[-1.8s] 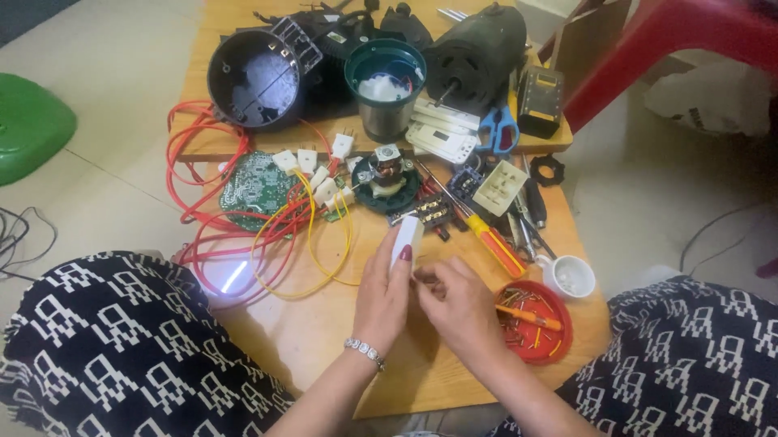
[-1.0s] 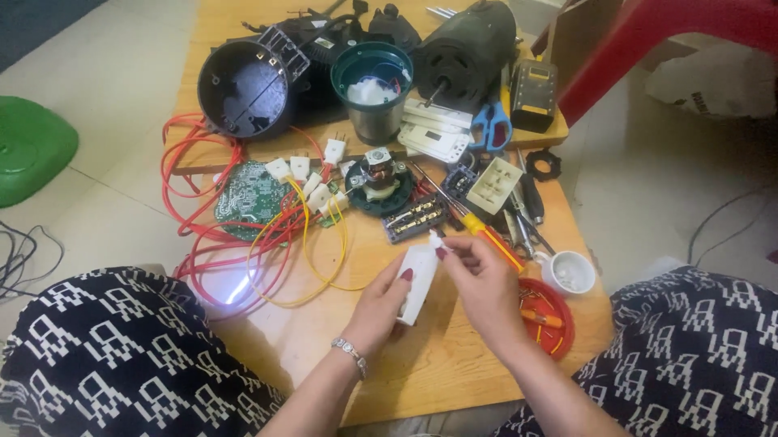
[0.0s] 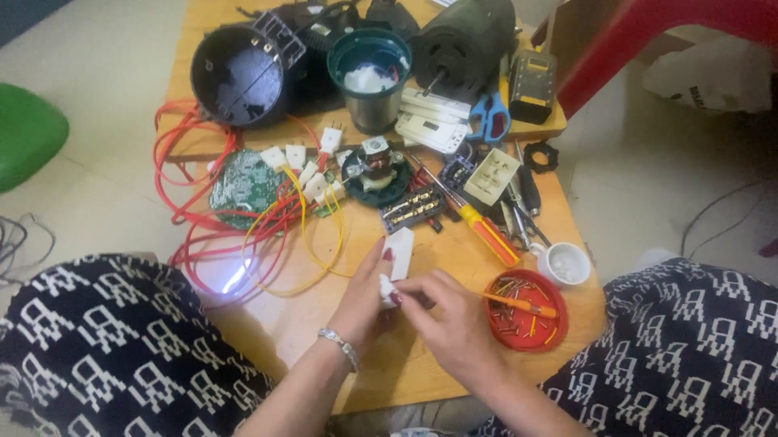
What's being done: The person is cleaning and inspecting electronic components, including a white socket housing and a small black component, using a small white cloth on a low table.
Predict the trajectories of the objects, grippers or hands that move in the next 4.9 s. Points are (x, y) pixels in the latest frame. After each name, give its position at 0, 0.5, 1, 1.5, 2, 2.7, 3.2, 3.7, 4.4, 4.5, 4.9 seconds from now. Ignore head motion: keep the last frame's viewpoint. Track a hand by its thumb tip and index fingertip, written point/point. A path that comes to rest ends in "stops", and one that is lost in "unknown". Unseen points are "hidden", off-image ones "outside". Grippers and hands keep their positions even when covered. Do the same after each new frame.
white socket housing: (396, 257) (413, 279) (412, 290) (410, 286) (404, 276) (390, 272) (379, 267) (365, 265) (393, 278) (407, 292) (393, 267)
small white cloth: (388, 290) (424, 248) (433, 243) (437, 245) (426, 247) (407, 263) (394, 269) (371, 302) (386, 276) (401, 254) (419, 242)
left hand: (387, 257)/(387, 243) (434, 269)/(420, 269) (416, 278)/(418, 259) (416, 263)/(427, 262) (384, 223)/(421, 264) (382, 232)/(395, 253) (352, 237)/(378, 241) (333, 242)/(367, 239) (379, 237)/(389, 247) (402, 262)/(412, 260) (381, 228)/(388, 247)
right hand: (402, 302)/(392, 291) (435, 266)/(432, 254) (446, 251)/(441, 247) (447, 252)/(443, 247) (436, 254)/(439, 234) (414, 271)/(408, 256) (402, 281)/(396, 265) (386, 309)/(377, 301) (396, 284)/(392, 275) (411, 267)/(409, 257) (404, 281)/(400, 268)

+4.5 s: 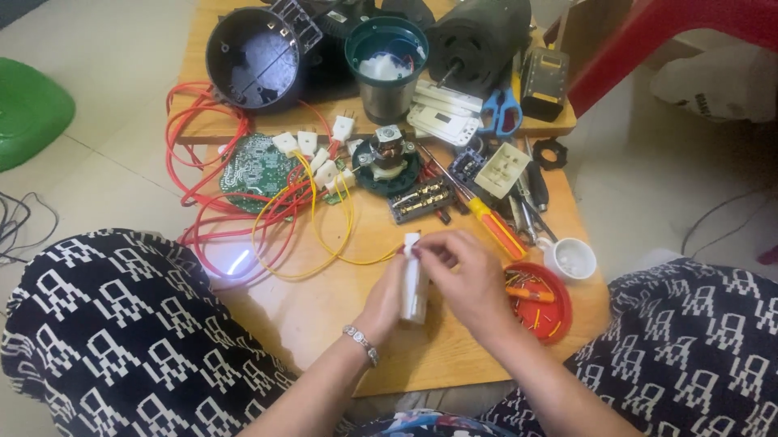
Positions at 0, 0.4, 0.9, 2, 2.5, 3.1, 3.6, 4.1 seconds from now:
white socket housing: (413, 282) (401, 256) (385, 252) (368, 217) (379, 239) (382, 237) (333, 221) (332, 227)
black socket base with brass contacts: (421, 200) (421, 200) (421, 200) (421, 200) (421, 200) (424, 204) (421, 210) (421, 218)
small white cloth: (411, 243) (429, 231) (451, 218) hidden (437, 231) (450, 224) (426, 232) (435, 245)
left hand: (411, 251)/(418, 251) (392, 216)/(395, 238) (375, 243)/(369, 220) (387, 252)/(384, 246) (347, 225)/(346, 220) (409, 268)/(399, 226) (360, 249)/(368, 236) (405, 256)/(411, 244)
right hand: (420, 255)/(419, 246) (412, 269)/(410, 256) (457, 225)/(458, 209) (442, 235)/(445, 228) (431, 230)/(424, 208) (441, 225)/(446, 214) (417, 239)/(416, 221) (427, 252)/(432, 236)

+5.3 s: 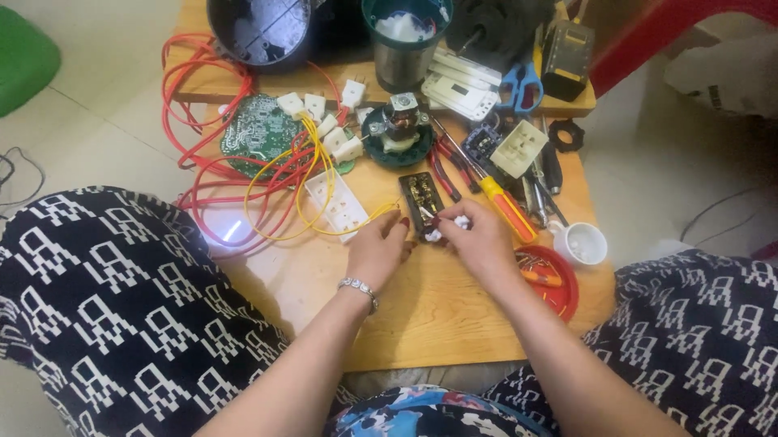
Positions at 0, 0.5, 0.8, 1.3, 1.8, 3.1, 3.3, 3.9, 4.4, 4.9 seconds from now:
black socket base with brass contacts: (423, 204) (405, 211) (406, 207) (411, 208) (414, 205) (424, 205) (417, 204) (430, 213) (444, 227) (445, 234)
small white cloth: (447, 228) (442, 232) (455, 217) (447, 217) (434, 221) (436, 216) (431, 217) (445, 195) (467, 187) (457, 196)
left hand: (410, 227)/(403, 216) (408, 201)/(410, 212) (409, 209)/(409, 207) (417, 217)/(410, 207) (422, 218)/(411, 198) (429, 222)/(418, 185) (422, 216)/(412, 182) (433, 226)/(408, 181) (449, 242)/(427, 187) (449, 244)/(436, 193)
right hand: (437, 228)/(437, 217) (438, 227)/(442, 211) (453, 230)/(453, 203) (456, 223)/(454, 205) (449, 227)/(441, 199) (447, 222)/(444, 209) (440, 223)/(438, 212) (458, 205)/(455, 196) (477, 195)/(475, 178) (474, 201)/(463, 184)

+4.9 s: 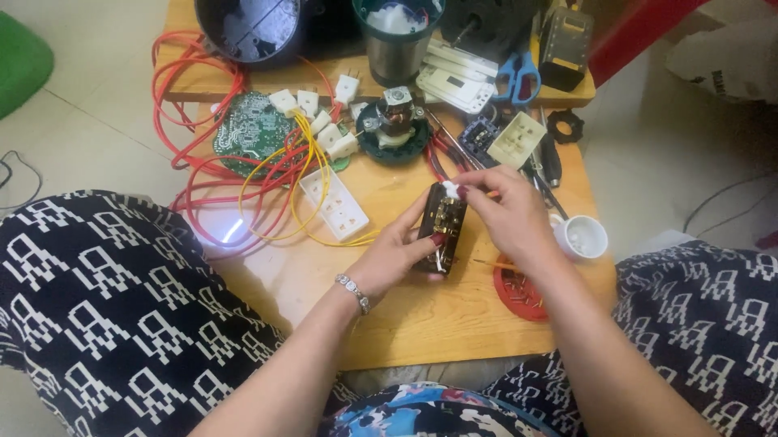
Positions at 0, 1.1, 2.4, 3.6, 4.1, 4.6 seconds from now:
black socket base with brass contacts: (440, 228) (439, 222) (444, 237) (411, 213) (382, 205) (369, 197)
small white cloth: (451, 189) (451, 181) (443, 195) (419, 200) (390, 231) (414, 201)
left hand: (444, 238)/(430, 187) (443, 233)/(428, 182) (447, 251)/(435, 197) (411, 187)/(400, 180) (367, 179)/(384, 188) (329, 177)/(375, 176)
right hand: (469, 195)/(458, 178) (466, 193)/(461, 178) (461, 198)/(444, 186) (424, 204)/(425, 198) (395, 243)/(392, 234) (424, 214)/(417, 188)

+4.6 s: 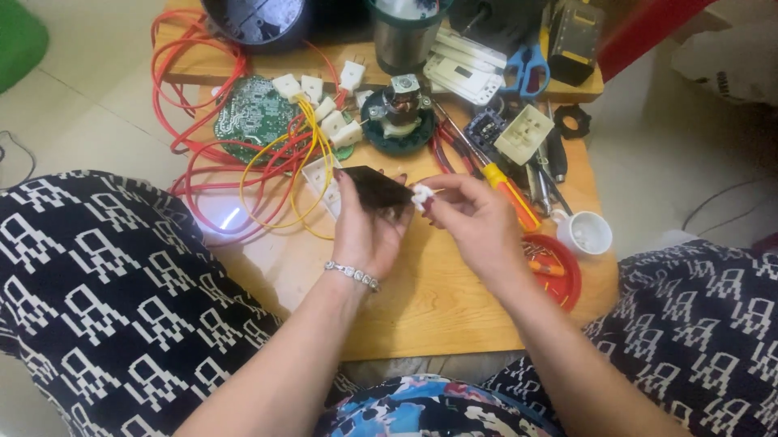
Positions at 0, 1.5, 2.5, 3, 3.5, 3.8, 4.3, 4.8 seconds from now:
black socket base with brass contacts: (376, 189) (425, 200) (430, 210) (423, 216) (423, 221) (426, 218) (422, 207) (421, 207)
small white cloth: (422, 195) (446, 170) (430, 172) (425, 182) (428, 185) (431, 192) (419, 208) (415, 206)
left hand: (336, 167)/(381, 169) (390, 166)/(432, 185) (401, 168)/(436, 192) (404, 174)/(428, 199) (407, 184)/(427, 206) (416, 186)/(420, 183) (405, 184)/(412, 170) (400, 182)/(411, 178)
right hand: (432, 208)/(426, 182) (459, 180)/(456, 163) (438, 182)/(431, 167) (433, 192)/(427, 180) (436, 198)/(432, 183) (437, 198)/(436, 187) (421, 206)/(422, 199) (418, 209)/(419, 199)

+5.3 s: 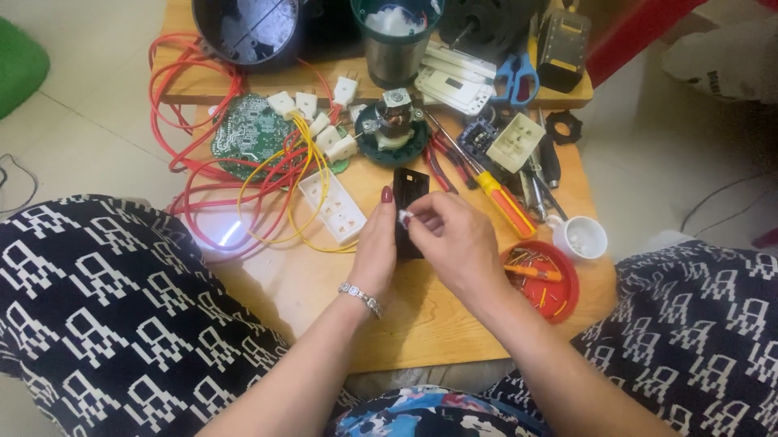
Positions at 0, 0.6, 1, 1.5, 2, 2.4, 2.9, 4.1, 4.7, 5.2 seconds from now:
small white cloth: (405, 217) (412, 228) (413, 229) (418, 219) (404, 221) (409, 218) (409, 213) (413, 232) (401, 236) (402, 231)
left hand: (390, 190)/(402, 191) (390, 186)/(402, 182) (393, 185)/(405, 184) (402, 193)/(415, 191) (392, 185)/(403, 184) (396, 189)/(409, 189) (391, 185)/(405, 193) (398, 191)/(393, 166) (377, 190)/(380, 171) (387, 190)/(389, 173)
right hand: (411, 224)/(411, 214) (419, 238)/(419, 227) (419, 238)/(422, 229) (423, 223)/(420, 216) (415, 235)/(407, 217) (423, 221)/(413, 211) (419, 219)/(415, 209) (421, 242)/(421, 234) (405, 247)/(408, 240) (408, 240)/(405, 236)

